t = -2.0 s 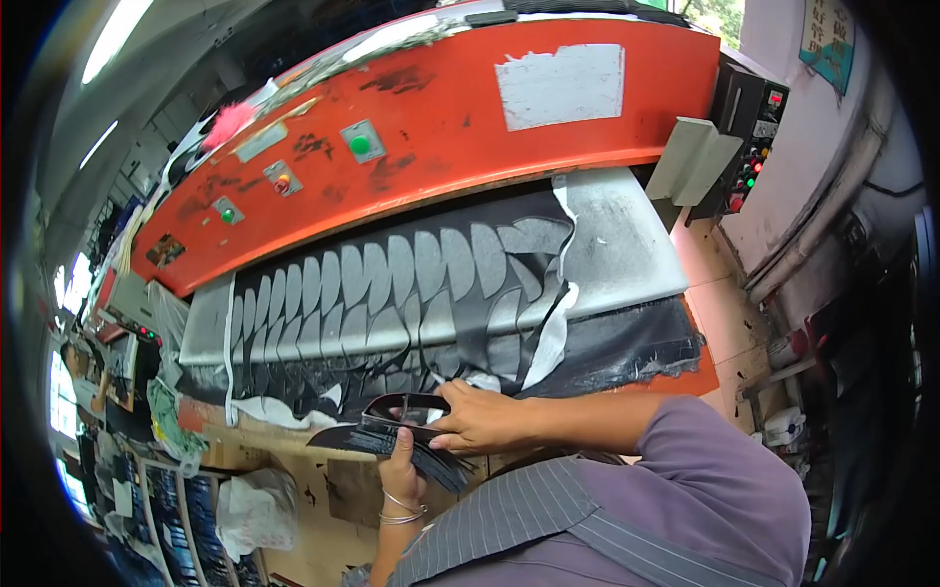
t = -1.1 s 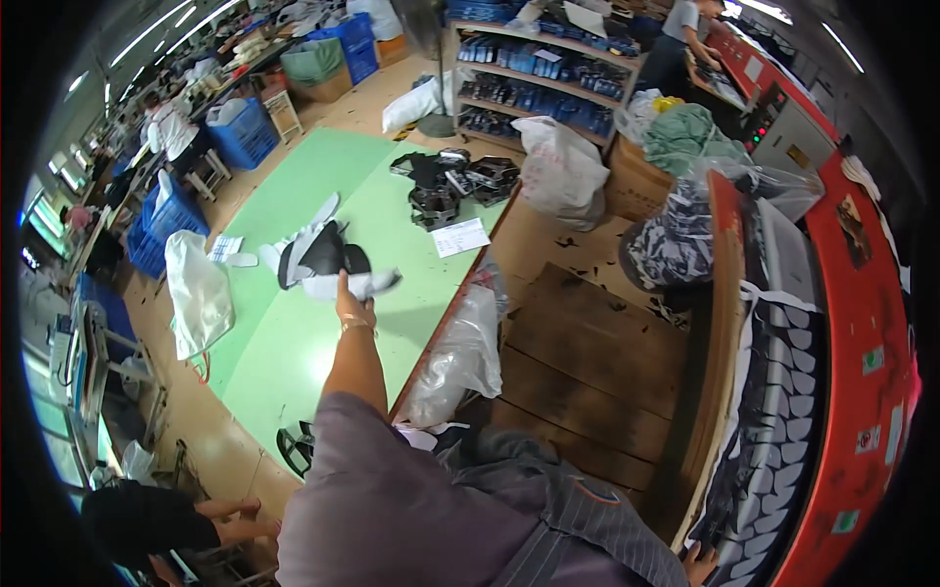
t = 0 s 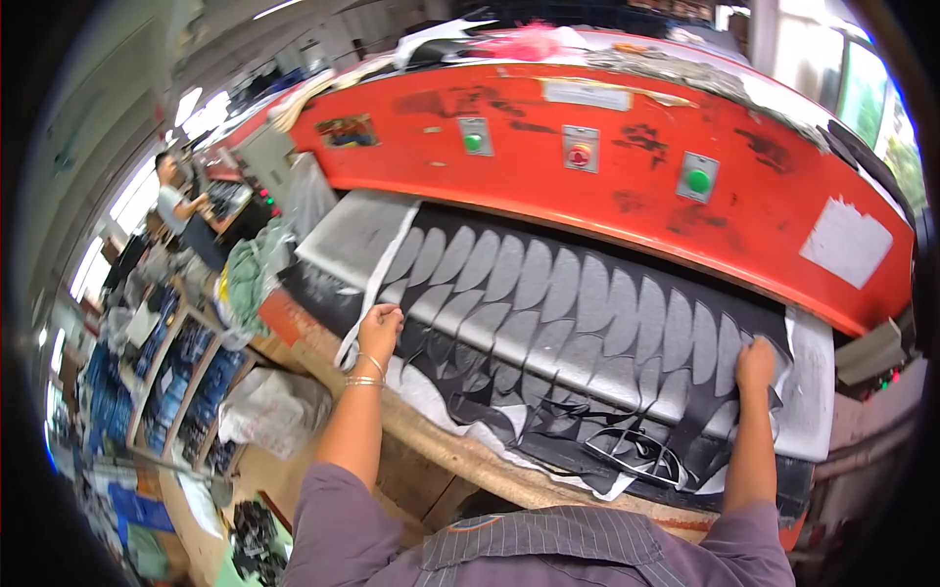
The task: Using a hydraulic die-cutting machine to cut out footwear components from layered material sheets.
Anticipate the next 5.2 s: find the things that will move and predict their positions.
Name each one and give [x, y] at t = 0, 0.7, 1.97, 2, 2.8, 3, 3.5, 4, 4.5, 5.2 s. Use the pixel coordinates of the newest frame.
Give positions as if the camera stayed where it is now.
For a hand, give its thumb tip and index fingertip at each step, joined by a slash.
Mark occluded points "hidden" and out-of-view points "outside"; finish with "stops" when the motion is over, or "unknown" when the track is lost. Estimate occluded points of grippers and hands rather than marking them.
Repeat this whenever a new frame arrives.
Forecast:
curved metal cutting die: [632, 455] [632, 455] [632, 455] [632, 455] [615, 420] [607, 417] [677, 508] [732, 369] [724, 369] [733, 374]
black layered material sheet: [566, 323] [576, 305] [584, 308] [584, 310] [606, 332] stops
gray sliding cutting board: [551, 305] [551, 305] [551, 305] [551, 305] [551, 305] [551, 305] [551, 305] [551, 305] [551, 305] [682, 324]
left hand: [395, 312]/[394, 309] [463, 221]/[450, 221] [445, 250]/[446, 248] [445, 252]/[446, 251] [400, 372]/[417, 355] [416, 326]/[424, 309] [699, 433]/[720, 403] [670, 458]/[694, 441] [684, 363]/[681, 354] [693, 371]/[690, 358]
right hand: [745, 345]/[752, 345] [717, 324]/[719, 324] [732, 388]/[732, 378] [732, 393]/[732, 383] [587, 425]/[601, 423] [591, 430]/[597, 427] [705, 518]/[702, 511] [732, 386]/[737, 383] [750, 400]/[766, 384] [756, 404]/[768, 394]

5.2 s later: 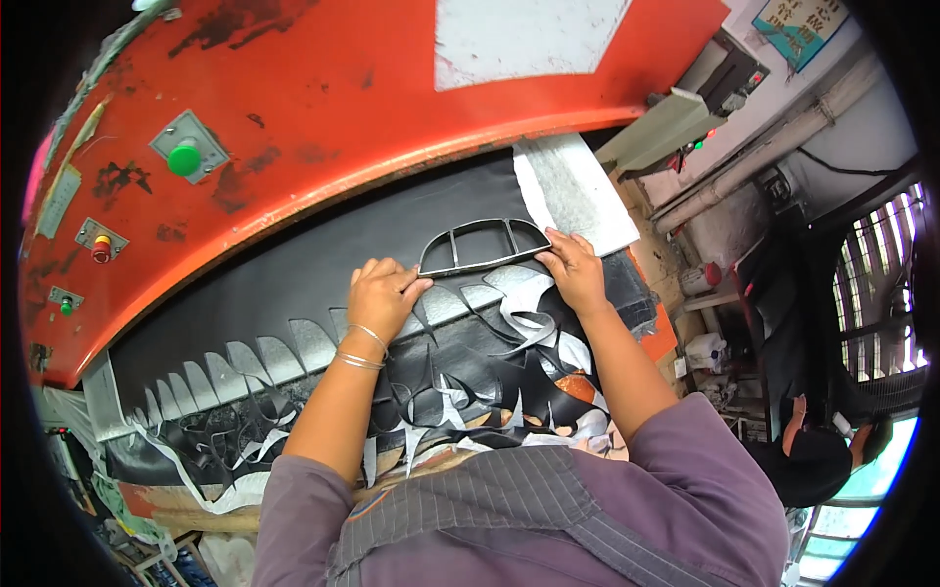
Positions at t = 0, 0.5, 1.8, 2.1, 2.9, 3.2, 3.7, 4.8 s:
curved metal cutting die: [482, 247] hidden [475, 251] [485, 274] [462, 214] [477, 217] hidden [473, 206]
gray sliding cutting board: [352, 271] [310, 370] [353, 278] [325, 273] stops
left hand: [422, 289]/[410, 277] [98, 368]/[108, 355] [395, 370]/[383, 354] [434, 311]/[419, 290] [411, 252]/[400, 244] [260, 284]/[243, 267] [108, 387]/[91, 377] [385, 354]/[369, 326]
right hand: [536, 258]/[544, 236] [339, 323]/[345, 274] [501, 280]/[519, 231] [516, 296]/[522, 238] [506, 224]/[523, 203] [517, 232]/[538, 207] [215, 327]/[231, 291] [403, 239]/[425, 218]

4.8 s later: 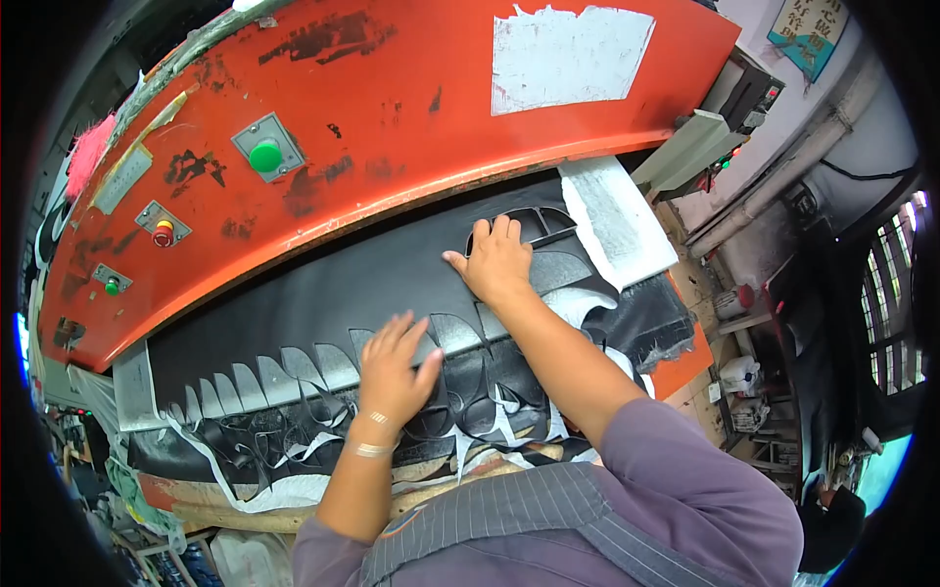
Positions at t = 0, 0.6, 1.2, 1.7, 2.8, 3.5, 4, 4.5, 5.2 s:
curved metal cutting die: [526, 227] [430, 253] [443, 250] [455, 271] [455, 271] [410, 246] [415, 246] hidden hidden
left hand: [439, 359]/[426, 332] [408, 301]/[381, 259] [421, 312]/[406, 256] [193, 320]/[197, 307] [375, 493]/[370, 487] [385, 294]/[372, 253] [397, 299]/[380, 247] [149, 321]/[160, 317] [382, 480]/[381, 477]
right hand: [460, 256]/[481, 237] [440, 314]/[441, 290] [460, 319]/[470, 284] [435, 329]/[448, 280] [433, 489]/[433, 466] [416, 306]/[434, 292] [420, 312]/[432, 297] [354, 299]/[373, 245] [440, 483]/[430, 458]

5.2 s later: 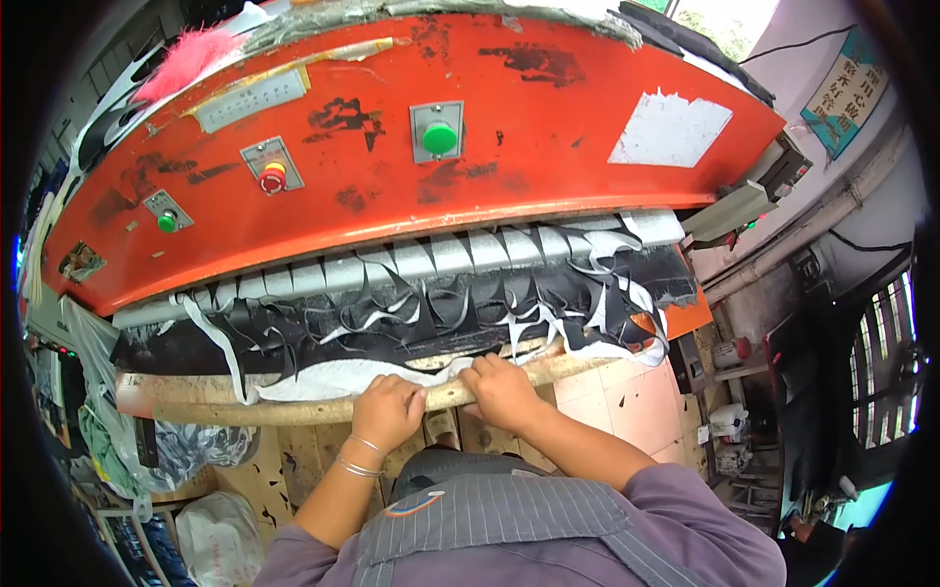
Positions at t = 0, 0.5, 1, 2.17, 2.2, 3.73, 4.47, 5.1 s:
curved metal cutting die: hidden [492, 212] [448, 193] [454, 225] [454, 225] [433, 200] [426, 211] [425, 220]
left hand: [420, 394]/[416, 394] [426, 397]/[417, 401] [422, 236]/[411, 198] [161, 208]/[171, 212] [158, 204]/[168, 212] [396, 245]/[380, 205] [397, 258]/[391, 210] [166, 226]/[177, 241]
right hand: [471, 410]/[468, 379] [482, 253]/[498, 244] [447, 248]/[464, 238] [428, 146]/[459, 120] [426, 141]/[457, 119] [431, 250]/[450, 238] [421, 267]/[433, 247] [436, 166]/[459, 166]

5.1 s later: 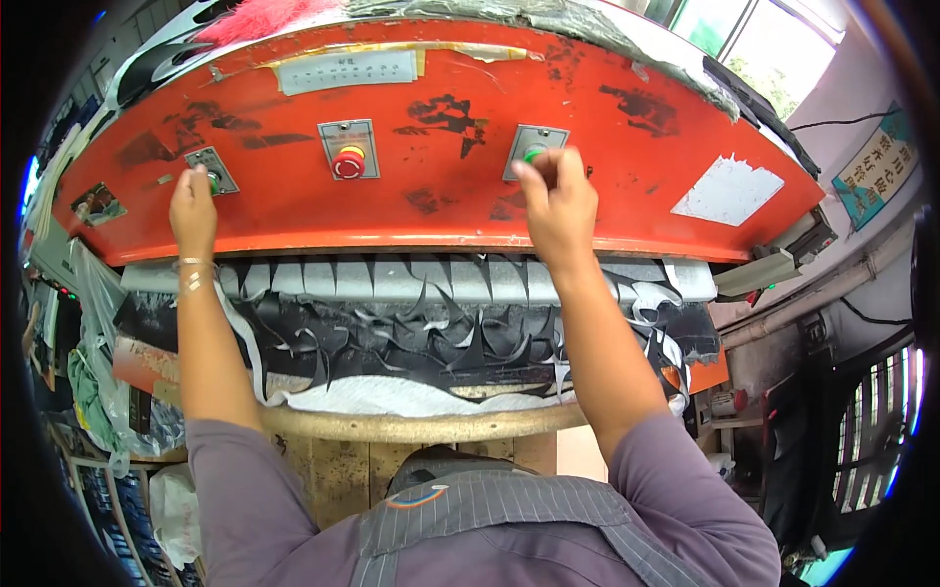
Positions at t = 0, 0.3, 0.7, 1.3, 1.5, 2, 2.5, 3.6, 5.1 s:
curved metal cutting die: [475, 225] [474, 230] [474, 237] [472, 195] [466, 219] [407, 292] [445, 199] [442, 220] [460, 200]
stack of cut black pieces: hidden hidden hidden hidden hidden [377, 333] [377, 218] [252, 170] [294, 256]
left hand: [199, 173]/[207, 192] [417, 397]/[411, 398] [432, 412]/[427, 412] [274, 394]/[261, 370] [298, 309]/[289, 288] [379, 280]/[386, 276] [396, 220]/[392, 207] [268, 154]/[254, 150] [308, 246]/[325, 243]
right hand: [512, 173]/[533, 178] [452, 436]/[465, 411] [463, 419]/[458, 410] [434, 227]/[466, 212] [441, 240]/[463, 214] [406, 353]/[400, 309] [429, 242]/[471, 209] [502, 171]/[535, 161] [454, 256]/[471, 258]

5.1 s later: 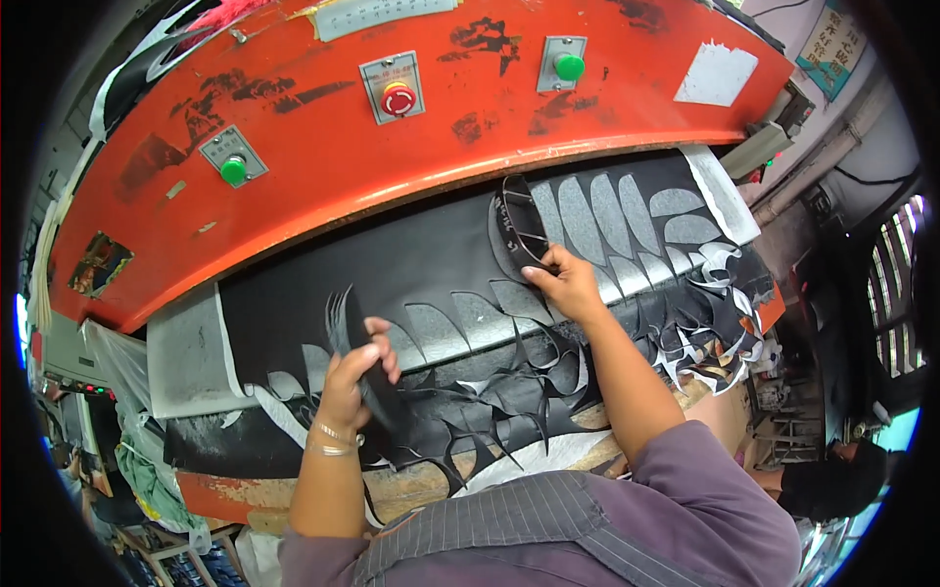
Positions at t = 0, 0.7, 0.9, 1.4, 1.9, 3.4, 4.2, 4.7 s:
curved metal cutting die: [524, 223] [466, 220] [467, 227] [487, 282] hidden [433, 247] [432, 269] [432, 287]
stack of cut black pieces: [361, 357] [427, 283] [430, 292] [217, 240] [465, 467] [403, 313] [410, 436] [464, 475]
left hand: [375, 341]/[388, 324] [444, 287]/[433, 248] [448, 291]/[431, 248] [232, 255]/[211, 252] [468, 487]/[444, 470] [419, 314]/[403, 270] [412, 463]/[387, 438] [466, 495]/[443, 476]
right hand: [522, 277]/[539, 272] [466, 288]/[475, 275] [467, 292]/[476, 278] [621, 95]/[667, 74] [491, 480]/[493, 456] [435, 309]/[446, 293] [483, 461]/[477, 414] [491, 479]/[496, 465]

